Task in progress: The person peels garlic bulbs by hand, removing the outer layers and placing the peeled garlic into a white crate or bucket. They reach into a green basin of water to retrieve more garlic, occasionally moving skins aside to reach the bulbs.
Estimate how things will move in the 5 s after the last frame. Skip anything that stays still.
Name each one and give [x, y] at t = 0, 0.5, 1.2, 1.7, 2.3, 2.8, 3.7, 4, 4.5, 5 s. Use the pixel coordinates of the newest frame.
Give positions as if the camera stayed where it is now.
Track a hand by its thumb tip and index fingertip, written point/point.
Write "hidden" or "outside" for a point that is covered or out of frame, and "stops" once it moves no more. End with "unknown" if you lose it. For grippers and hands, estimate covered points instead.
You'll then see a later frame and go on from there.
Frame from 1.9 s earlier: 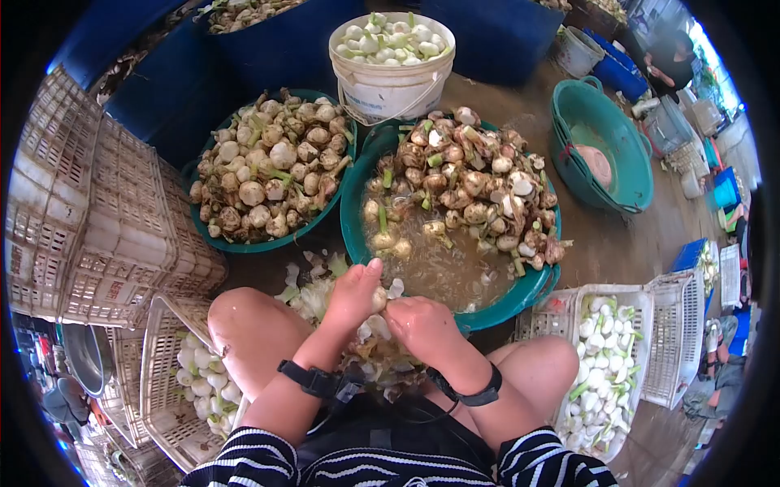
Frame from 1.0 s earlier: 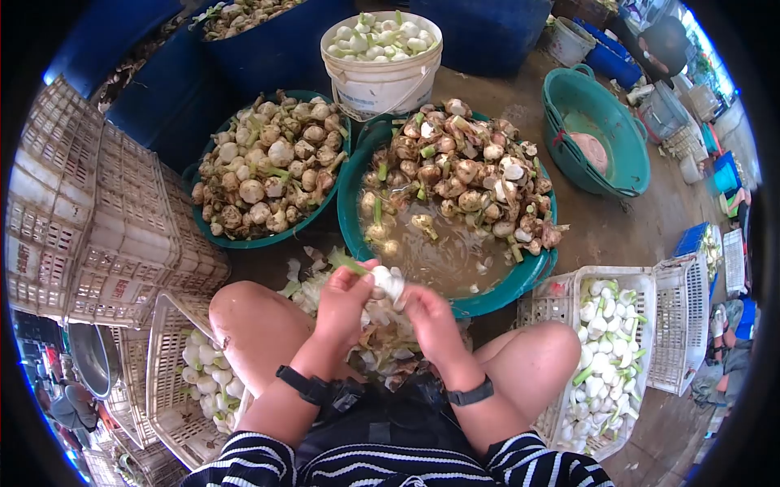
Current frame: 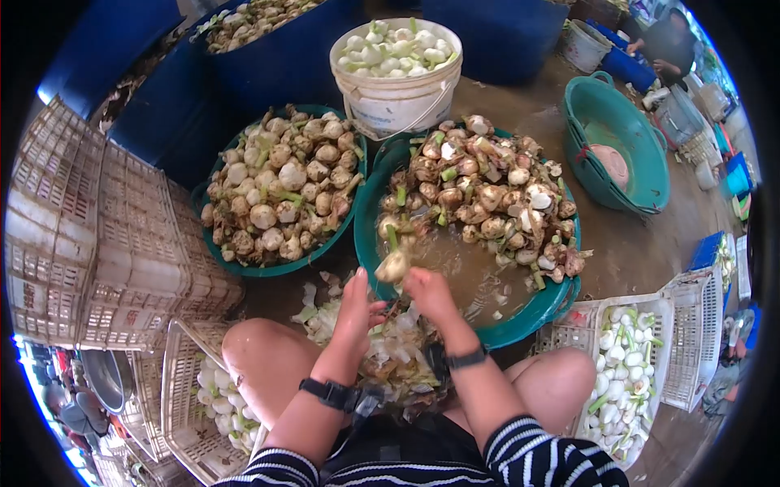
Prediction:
garlic bulb with green stem: [392, 267] [391, 333] [428, 356] [425, 372] [412, 359] [398, 351] [218, 388] hidden hidden hidden
left hand: [354, 270]/[370, 278] [386, 299]/[394, 299] [412, 353]/[428, 325] [391, 329]/[404, 326] [376, 317]/[384, 317] [372, 320]/[393, 313] [186, 364]/[195, 354] [256, 346]/[241, 317] [368, 300]/[366, 303] [357, 283]/[354, 276]
right hand: [407, 279]/[403, 278] [402, 334]/[405, 342] [434, 318]/[422, 326] [433, 381]/[434, 374] [433, 363]/[434, 333] [502, 321]/[501, 314] [416, 294]/[412, 287] [411, 294]/[411, 284] [432, 349]/[429, 346] [419, 364]/[412, 344]

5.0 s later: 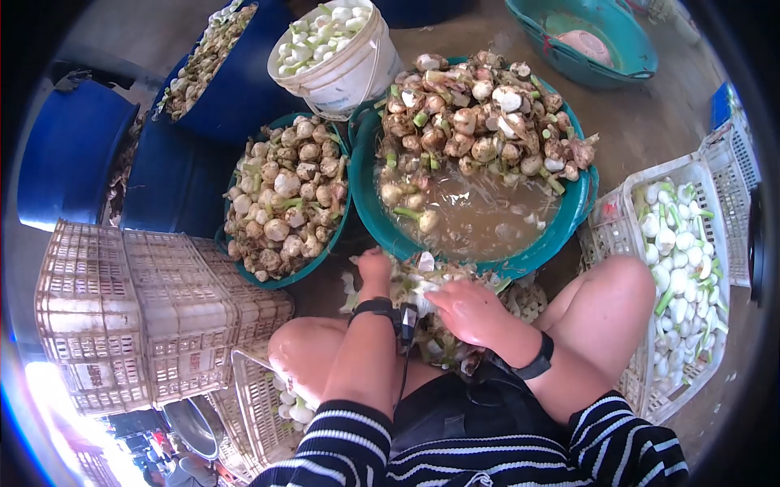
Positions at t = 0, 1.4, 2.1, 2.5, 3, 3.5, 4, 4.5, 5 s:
garlic bulb with green stem: hidden [419, 319] [401, 315] [361, 312] hidden hidden hidden hidden hidden
garlic bulb with green stem: [428, 220] [428, 220] [428, 220] [428, 220] [426, 232] [394, 275] [406, 284] [434, 274] [426, 272]
left hand: [384, 255]/[380, 250] [415, 292]/[417, 284] [384, 295]/[389, 290] [329, 290]/[354, 296] [365, 252]/[378, 251] [376, 248]/[390, 257] [411, 280]/[415, 273] [430, 303]/[427, 278] [427, 290]/[419, 258]
right hand: [446, 310]/[431, 291] [439, 302]/[437, 318] [443, 327]/[434, 329] [448, 324]/[461, 320] [415, 207]/[420, 199] [406, 283]/[411, 279] [417, 292]/[419, 284] [446, 265]/[438, 274] [497, 236]/[478, 252]

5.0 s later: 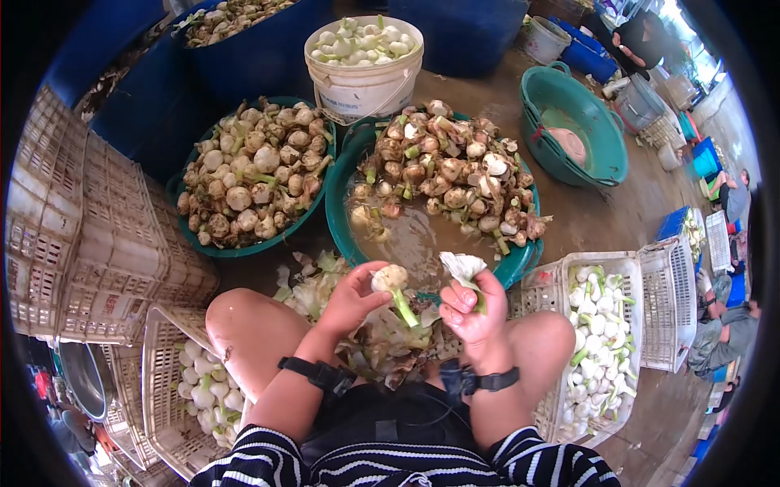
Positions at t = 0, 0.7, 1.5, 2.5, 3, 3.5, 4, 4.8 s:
garlic bulb with green stem: [390, 280] [395, 301] hidden hidden hidden hidden hidden hidden
garlic bulb with green stem: hidden hidden hidden [396, 302] [409, 297] [351, 272] [391, 266] hidden
garlic bulb with green stem: hidden hidden hidden [371, 226] [371, 226] [371, 226] [371, 226] [361, 262]
left hand: [391, 295]/[390, 266] [393, 311]/[396, 283] [168, 354]/[136, 323] [399, 279]/[395, 265] [401, 308]/[412, 289] [331, 257]/[347, 263] [327, 244]/[357, 256] [370, 249]/[363, 244]
right hand: [473, 262]/[459, 269] [422, 293]/[423, 298] [382, 222]/[393, 205] [407, 292]/[402, 310] [416, 291]/[407, 294] [410, 309]/[412, 297] [415, 241]/[392, 242] [375, 284]/[376, 274]

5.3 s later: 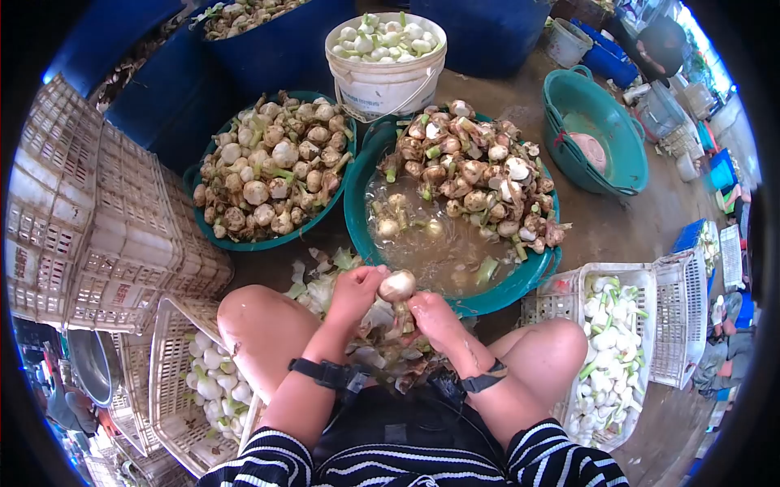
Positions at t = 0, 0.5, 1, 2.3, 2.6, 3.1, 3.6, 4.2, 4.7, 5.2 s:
garlic bulb with green stem: [397, 286] [401, 315] [396, 298] hidden hidden hidden hidden hidden hidden hidden
garlic bulb with green stem: [433, 228] [433, 228] [433, 228] [386, 300] [385, 300] [373, 287] [246, 309] hidden hidden hidden
garlic bulb with green stem: hidden hidden hidden hidden hidden hidden hidden [391, 242] [397, 284] [411, 292]
left hand: [383, 264]/[387, 273] [403, 303]/[406, 275] [382, 292]/[380, 275] [403, 273]/[406, 285] [411, 296]/[419, 288] [392, 305]/[389, 284] [254, 298]/[259, 284] [365, 234]/[371, 240] [403, 259]/[413, 255] [399, 309]/[416, 290]
right hand: [407, 303]/[405, 310] [413, 306]/[407, 313] [447, 300]/[432, 291] [419, 307]/[425, 312] [426, 298]/[419, 317] [436, 297]/[423, 302] [415, 298]/[416, 280] [413, 247]/[404, 257] [418, 289]/[410, 300] [419, 290]/[414, 295]

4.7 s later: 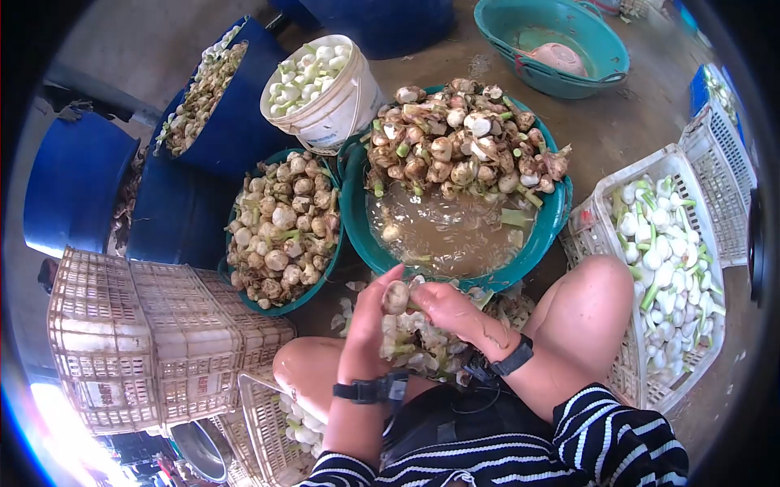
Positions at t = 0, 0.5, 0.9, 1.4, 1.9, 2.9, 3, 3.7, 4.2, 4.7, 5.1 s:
garlic bulb with green stem: [395, 297] [410, 299] [374, 298] [382, 306] [372, 309] [375, 306] [381, 310] [347, 316] [334, 309] [285, 324] [287, 317]
left hand: [385, 276]/[402, 265] [407, 318]/[412, 297] [357, 298]/[355, 297] [376, 297]/[368, 292] [356, 293]/[360, 306] [359, 303]/[363, 316] [355, 304]/[362, 317] [321, 313]/[334, 317] [311, 310]/[325, 312] [270, 324]/[274, 323] [273, 323]/[281, 320]
right hand: [417, 293]/[416, 306] [417, 295]/[413, 302] [444, 333]/[436, 327] [401, 312]/[397, 305] [384, 312]/[380, 306] [389, 312]/[404, 312] [402, 309]/[415, 308] [361, 320]/[362, 310] [369, 299]/[365, 293] [321, 297]/[319, 293] [297, 304]/[297, 299]

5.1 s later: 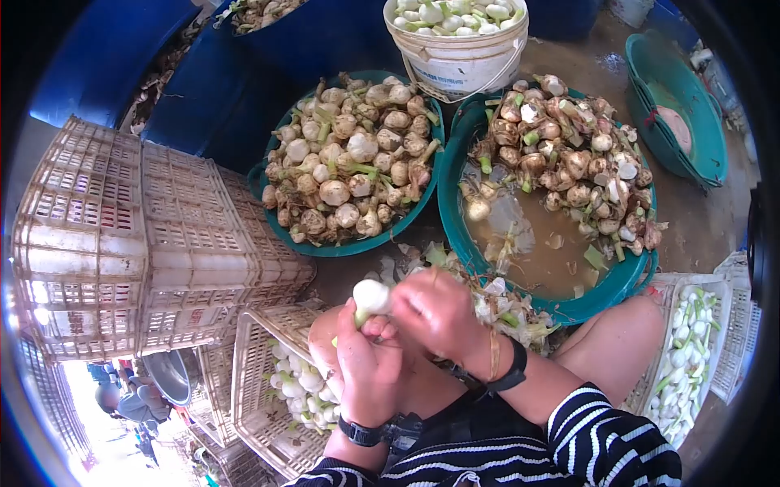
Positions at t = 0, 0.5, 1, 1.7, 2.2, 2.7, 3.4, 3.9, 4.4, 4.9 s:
garlic bulb with green stem: [370, 297] [238, 382] hidden hidden hidden hidden hidden hidden hidden hidden
garlic bulb with green stem: [477, 209] [474, 212] [490, 259] [501, 285] [480, 274] [348, 342] hidden hidden hidden hidden
garlic bulb with green stem: hidden hidden hidden hidden hidden hidden [469, 285] [494, 316] [528, 325] [469, 300]
left hand: [347, 300]/[360, 299] [233, 399]/[224, 388] [492, 269]/[463, 250] [504, 327]/[497, 296] [450, 294]/[458, 288] [347, 367]/[325, 341] [450, 264]/[466, 268] [491, 294]/[499, 292] [511, 330]/[525, 312] [448, 288]/[460, 291]
right hand: [403, 293]/[406, 287] [478, 220]/[469, 206] [482, 286]/[475, 272] [505, 298]/[498, 294] [525, 358]/[512, 360] [507, 329]/[499, 312] [489, 285]/[490, 292] [505, 311]/[494, 319] [542, 311]/[527, 311] [553, 342]/[555, 312]

